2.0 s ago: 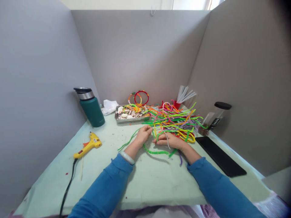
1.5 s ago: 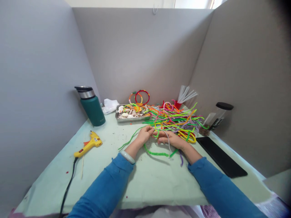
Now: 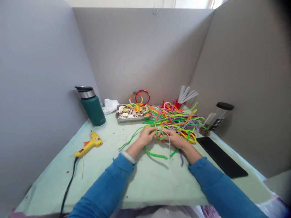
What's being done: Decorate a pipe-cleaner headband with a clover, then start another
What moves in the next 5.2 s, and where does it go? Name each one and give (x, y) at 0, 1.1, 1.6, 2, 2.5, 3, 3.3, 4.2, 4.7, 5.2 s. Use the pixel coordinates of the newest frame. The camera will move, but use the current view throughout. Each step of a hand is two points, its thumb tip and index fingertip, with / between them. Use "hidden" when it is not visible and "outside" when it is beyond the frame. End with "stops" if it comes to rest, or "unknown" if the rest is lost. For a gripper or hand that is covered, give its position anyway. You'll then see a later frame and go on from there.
headband partly wrapped in green pipe cleaner: (150, 153) (148, 158) stops
left hand: (155, 132)/(159, 131) (158, 135)/(156, 141) (160, 131)/(157, 140) (160, 134)/(159, 140) (160, 133)/(159, 140) (160, 133)/(159, 140) (160, 133)/(158, 140) (160, 133)/(158, 138) (161, 136)/(161, 137) (162, 137)/(161, 138)
right hand: (161, 137)/(157, 137) (158, 136)/(159, 134) (159, 136)/(159, 135) (166, 127)/(168, 133) (168, 128)/(162, 126) (171, 123)/(164, 125) (161, 132)/(159, 131) (162, 131)/(162, 133) stops

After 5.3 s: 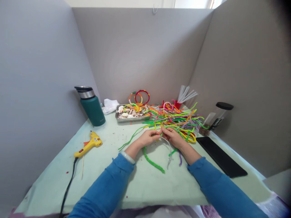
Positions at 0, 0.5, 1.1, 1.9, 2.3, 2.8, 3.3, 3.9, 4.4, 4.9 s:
headband partly wrapped in green pipe cleaner: (148, 159) (148, 159) (148, 159) (149, 158) (150, 156) (150, 156) (151, 155) (151, 155) (151, 156) (151, 154)
left hand: (162, 137)/(161, 139) (162, 138)/(159, 140) (161, 137)/(159, 139) (161, 136)/(161, 134) (161, 133)/(160, 133) (159, 131)/(158, 131) (157, 130)/(156, 130) (156, 130)/(156, 131) (158, 130)/(155, 135) (156, 130)/(156, 132)
right hand: (162, 129)/(162, 134) (162, 130)/(161, 135) (161, 130)/(163, 136) (159, 131)/(164, 138) (160, 130)/(164, 139) (165, 125)/(160, 136) (171, 121)/(163, 134) (162, 130)/(160, 136) (162, 129)/(159, 134) (160, 132)/(158, 137)

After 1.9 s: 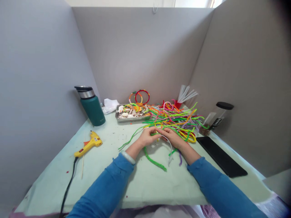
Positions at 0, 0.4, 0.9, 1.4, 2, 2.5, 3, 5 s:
headband partly wrapped in green pipe cleaner: (149, 157) (150, 156) (150, 156) (151, 155) (151, 155) (151, 156) (151, 153) (152, 151)
left hand: (161, 135)/(161, 134) (161, 133)/(160, 133) (159, 131)/(158, 131) (157, 130)/(156, 130) (156, 130)/(156, 131) (158, 130)/(155, 135) (156, 129)/(156, 132) unknown
right hand: (159, 131)/(164, 137) (160, 130)/(164, 139) (165, 125)/(161, 136) (171, 121)/(163, 133) (162, 129)/(160, 135) (162, 129)/(159, 134) (160, 131)/(158, 137) (157, 135)/(153, 131)

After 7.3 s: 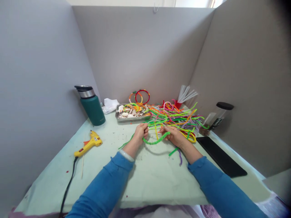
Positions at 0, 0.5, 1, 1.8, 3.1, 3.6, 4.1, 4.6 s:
headband partly wrapped in green pipe cleaner: (151, 143) (151, 155) stops
left hand: (150, 123)/(146, 128) (159, 130)/(155, 134) (158, 131)/(154, 135) (158, 131)/(155, 133) (158, 131)/(155, 135) (158, 133)/(156, 135) (160, 134)/(157, 135) (159, 135)/(158, 136)
right hand: (166, 127)/(163, 131) (157, 134)/(155, 132) (158, 132)/(158, 132) (157, 135)/(158, 132) (157, 134)/(159, 135) stops

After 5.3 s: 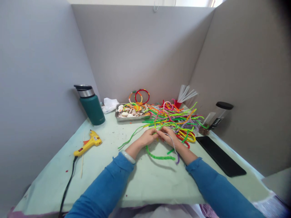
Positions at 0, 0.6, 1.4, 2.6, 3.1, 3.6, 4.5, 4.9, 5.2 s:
left hand: (158, 135)/(159, 136) (158, 135)/(159, 136) (159, 131)/(157, 135) (161, 135)/(161, 139) (160, 135)/(160, 139) (160, 133)/(159, 133) (159, 132)/(160, 130) stops

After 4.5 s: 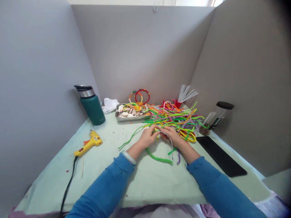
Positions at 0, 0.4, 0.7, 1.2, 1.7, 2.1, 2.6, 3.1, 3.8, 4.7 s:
right hand: (160, 129)/(164, 134) (160, 129)/(164, 133) (161, 129)/(164, 133) (161, 129)/(164, 134) (161, 129)/(163, 134) (161, 129)/(162, 134) (160, 130)/(161, 134) (160, 130)/(161, 134) (160, 130)/(158, 131) (160, 129)/(160, 130)

